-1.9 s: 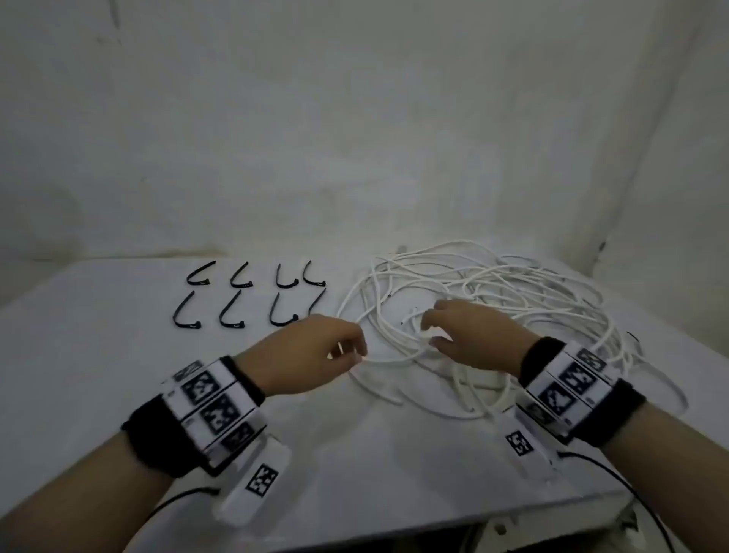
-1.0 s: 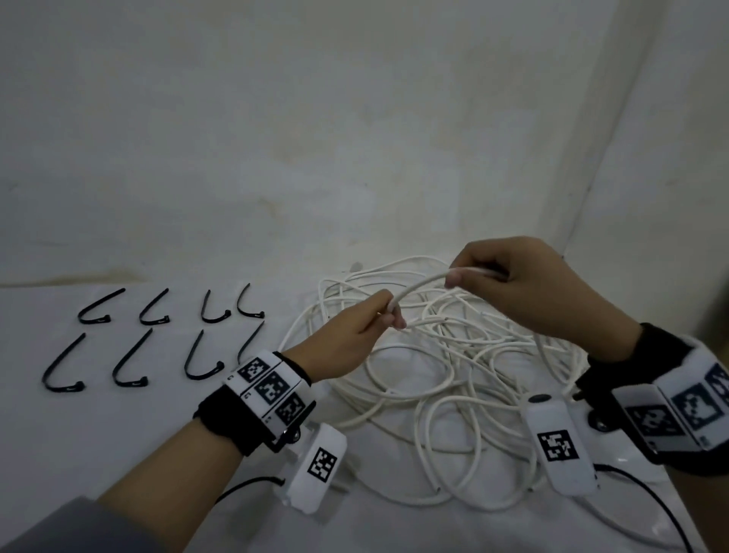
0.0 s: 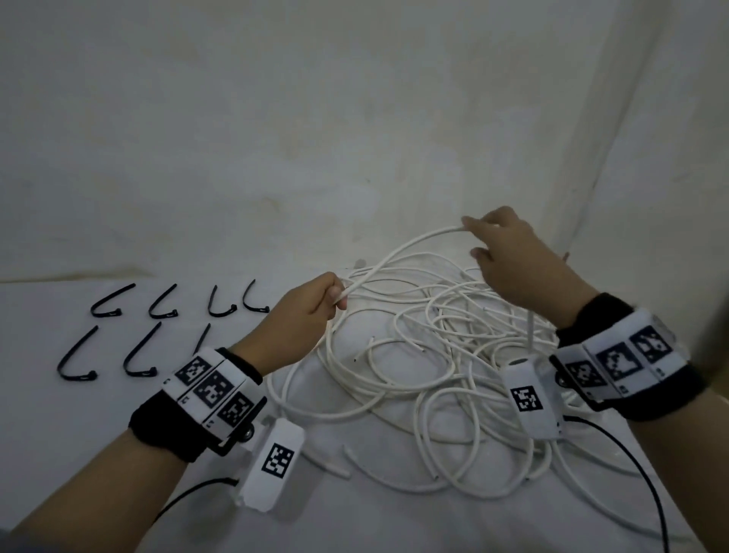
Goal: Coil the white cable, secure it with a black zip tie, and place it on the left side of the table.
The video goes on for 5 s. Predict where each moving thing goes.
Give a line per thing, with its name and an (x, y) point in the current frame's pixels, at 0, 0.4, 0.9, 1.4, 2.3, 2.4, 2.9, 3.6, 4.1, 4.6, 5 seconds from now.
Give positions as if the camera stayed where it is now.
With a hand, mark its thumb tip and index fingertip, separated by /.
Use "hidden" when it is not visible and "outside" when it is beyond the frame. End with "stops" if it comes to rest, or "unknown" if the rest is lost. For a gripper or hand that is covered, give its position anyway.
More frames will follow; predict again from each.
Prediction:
white cable: (410, 243) (362, 252) (287, 234) (266, 290) (262, 320) (261, 321) (239, 292) (240, 314) (242, 334) (262, 337) (262, 330)
left hand: (339, 282)/(342, 309) (314, 267)/(323, 304) (157, 233)/(179, 253) (212, 243)/(238, 261) (217, 286)/(221, 330) (212, 284)/(216, 325) (172, 281)/(173, 306) (183, 285)/(187, 308) (217, 291)/(229, 319) (239, 296)/(263, 321) (229, 292)/(231, 331)
right hand: (474, 248)/(463, 217) (382, 245)/(385, 256) (407, 273)/(397, 270) (355, 370)/(350, 380) (246, 269)/(291, 285) (248, 266)/(291, 282) (395, 286)/(373, 278) (361, 326)/(327, 347) (253, 323)/(243, 322) (247, 306)/(247, 302) (266, 275)/(264, 272)

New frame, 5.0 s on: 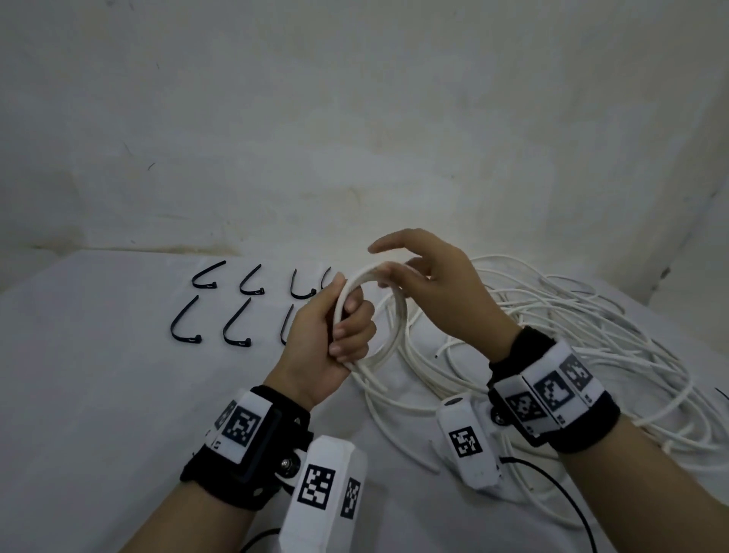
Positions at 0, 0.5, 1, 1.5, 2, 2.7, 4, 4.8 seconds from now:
white cable: (371, 314) (377, 317) (395, 288) (423, 287) (443, 298) (483, 308) (433, 291) (421, 278)
left hand: (343, 274)/(348, 311) (342, 268)/(341, 305) (420, 341)/(434, 376) (422, 359)/(429, 352) (397, 341)/(411, 318) (442, 277)/(460, 269) (419, 248)/(424, 260) (397, 235)/(411, 250)
right hand: (378, 261)/(374, 258) (389, 243)/(397, 291) (437, 219)/(453, 270) (492, 231)/(491, 291) (516, 246)/(508, 296) (533, 266)/(536, 312) (436, 255)/(441, 246) (456, 228)/(438, 262)

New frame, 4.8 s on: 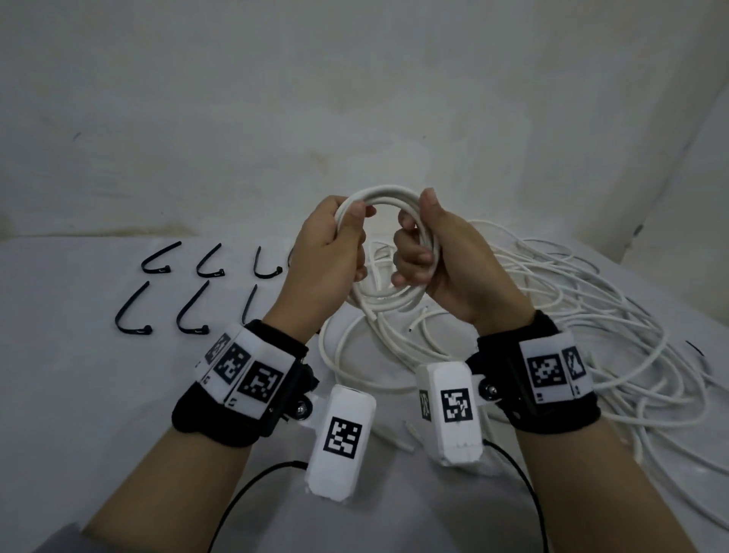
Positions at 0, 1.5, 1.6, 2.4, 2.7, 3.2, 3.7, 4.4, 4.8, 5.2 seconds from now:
white cable: (385, 246) (428, 244) (427, 245) (393, 268) (388, 268) (398, 270) (400, 267) (395, 257) (408, 257) (420, 249)
left hand: (355, 199)/(373, 216) (365, 234)/(382, 240) (364, 231)/(383, 238) (371, 216)/(384, 242) (376, 217)/(390, 230) (399, 221)/(406, 237) (386, 215)/(393, 245) (359, 186)/(385, 228) (372, 191)/(396, 237) (436, 325)/(443, 359)
right hand: (422, 187)/(404, 228) (499, 198)/(483, 248) (495, 199)/(478, 250) (439, 206)/(441, 258) (429, 206)/(406, 254) (405, 247)/(420, 224) (411, 232)/(431, 218) (434, 214)/(400, 224) (470, 196)/(441, 246) (491, 188)/(477, 248)

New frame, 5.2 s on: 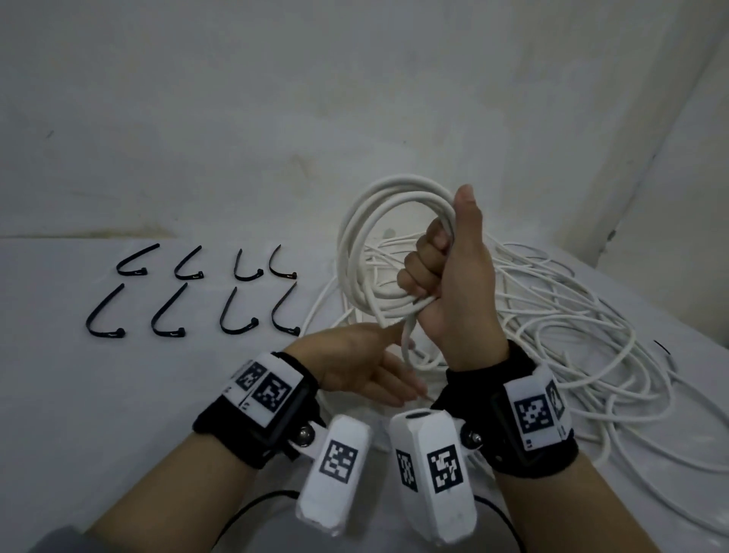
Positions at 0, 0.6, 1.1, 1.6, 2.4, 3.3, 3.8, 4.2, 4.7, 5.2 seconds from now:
white cable: (394, 249) (426, 235) (416, 249) (415, 245) (384, 259) (366, 277) (362, 277) (362, 274) (372, 270) (376, 284)
left hand: (413, 325)/(420, 359) (379, 284)/(393, 276) (366, 245)/(378, 216) (361, 237)/(372, 211) (363, 216)/(373, 236) (362, 222)/(361, 250) (368, 212)/(374, 247) (361, 207)/(366, 241) (350, 207)/(365, 233) (361, 222)/(378, 248)
right hand: (462, 190)/(449, 248) (507, 194)/(472, 245) (488, 216)/(458, 255) (490, 220)/(457, 256) (442, 213)/(427, 261) (401, 239)/(382, 228) (381, 241)/(390, 196) (378, 238)/(387, 220) (402, 226)/(380, 233) (416, 215)/(411, 258)

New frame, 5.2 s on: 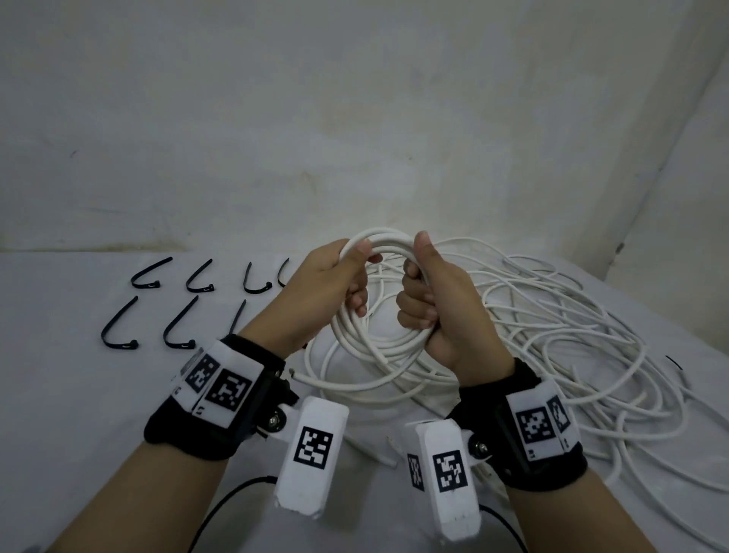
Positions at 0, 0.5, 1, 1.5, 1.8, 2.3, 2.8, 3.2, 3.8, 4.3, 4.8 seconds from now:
white cable: (382, 299) (426, 267) (410, 266) (414, 267) (392, 263) (385, 267) (375, 292) (365, 309) (368, 314) (366, 303) (355, 288)
left hand: (367, 238)/(384, 263) (359, 324)/(371, 314) (362, 263)/(370, 257) (367, 252)/(397, 256) (369, 259)/(382, 238) (359, 248)/(370, 241) (371, 254)/(377, 240) (372, 268)/(381, 258) (377, 269)/(393, 264) (377, 256)/(385, 237) (321, 226)/(355, 271)
right hand: (420, 231)/(416, 273) (486, 231)/(478, 270) (469, 231)/(458, 270) (475, 235)/(459, 273) (453, 236)/(427, 267) (409, 252)/(420, 210) (399, 259)/(412, 266) (374, 275)/(372, 241) (396, 273)/(398, 270) (398, 242)/(394, 255) (383, 232)/(372, 264)

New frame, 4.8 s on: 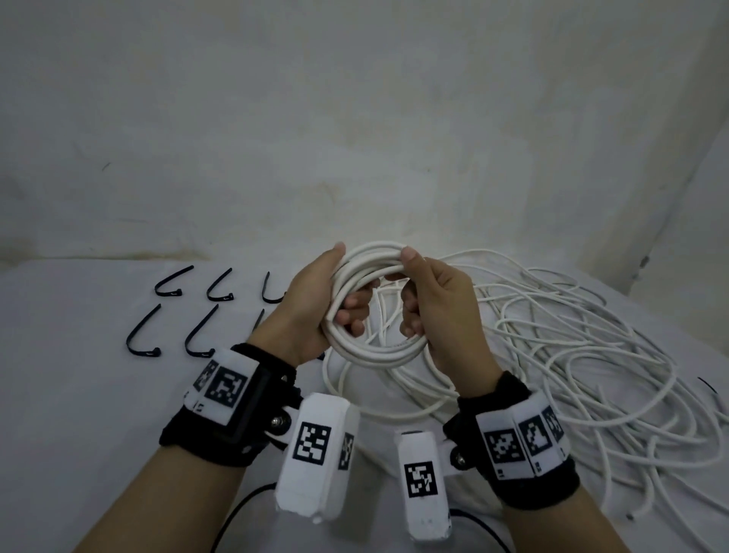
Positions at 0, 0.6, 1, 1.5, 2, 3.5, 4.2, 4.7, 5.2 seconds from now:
left hand: (344, 241)/(377, 286) (357, 245)/(392, 253) (373, 229)/(403, 253) (381, 243)/(401, 258) (359, 236)/(381, 239) (380, 257)/(386, 255) (358, 237)/(371, 252) (364, 232)/(374, 252) (373, 251)/(386, 259)
right hand: (406, 248)/(394, 280) (394, 261)/(397, 237) (404, 259)/(402, 256) (405, 265)/(412, 266) (419, 260)/(431, 264) (419, 237)/(400, 293) (404, 257)/(418, 247) (405, 260)/(416, 259) (410, 248)/(392, 294)

